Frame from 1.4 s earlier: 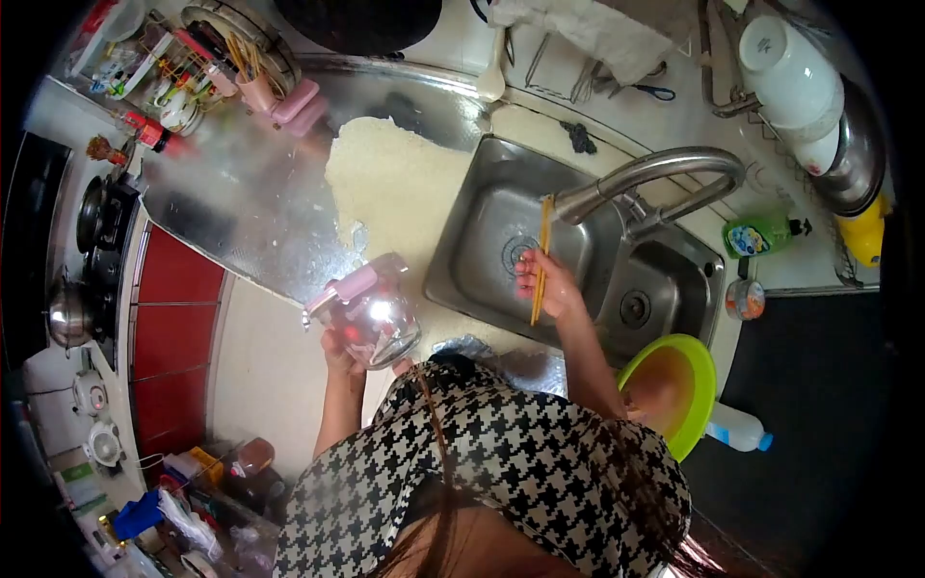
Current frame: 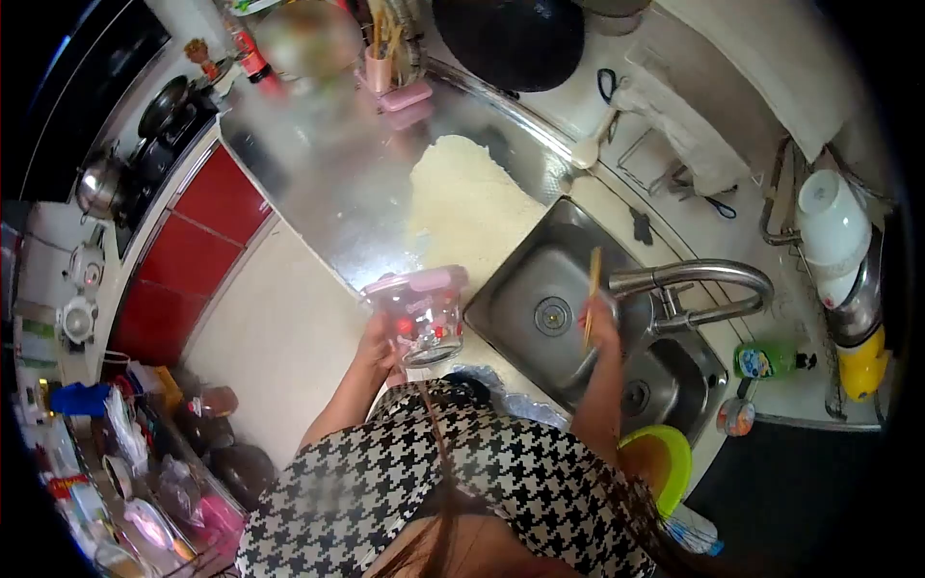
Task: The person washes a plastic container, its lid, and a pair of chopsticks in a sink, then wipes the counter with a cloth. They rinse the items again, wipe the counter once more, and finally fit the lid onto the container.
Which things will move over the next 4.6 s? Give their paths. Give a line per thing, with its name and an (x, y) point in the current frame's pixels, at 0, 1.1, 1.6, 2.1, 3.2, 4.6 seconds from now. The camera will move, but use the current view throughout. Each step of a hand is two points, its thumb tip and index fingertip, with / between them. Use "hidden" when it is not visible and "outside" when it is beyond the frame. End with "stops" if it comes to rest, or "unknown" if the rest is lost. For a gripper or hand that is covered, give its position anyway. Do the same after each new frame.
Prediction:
clear container with red pattern: (425, 328) (411, 350) (403, 359) (378, 372) (352, 426) hidden
pink container lid: (416, 283) (399, 303) (384, 325) (348, 346) (305, 408) (154, 530)
pair of wooden chopsticks: (591, 299) (531, 186) (590, 104) hidden hidden hidden
left hand: (379, 314)/(402, 286) (363, 347)/(377, 296) (362, 373)/(367, 316) (338, 392)/(333, 348) (345, 444)/(279, 421) unknown
right hand: (601, 294)/(592, 301) (552, 199)/(551, 198) (587, 99)/(586, 94) (540, 76)/(543, 76) (364, 405)/(290, 322) (174, 539)/(127, 502)

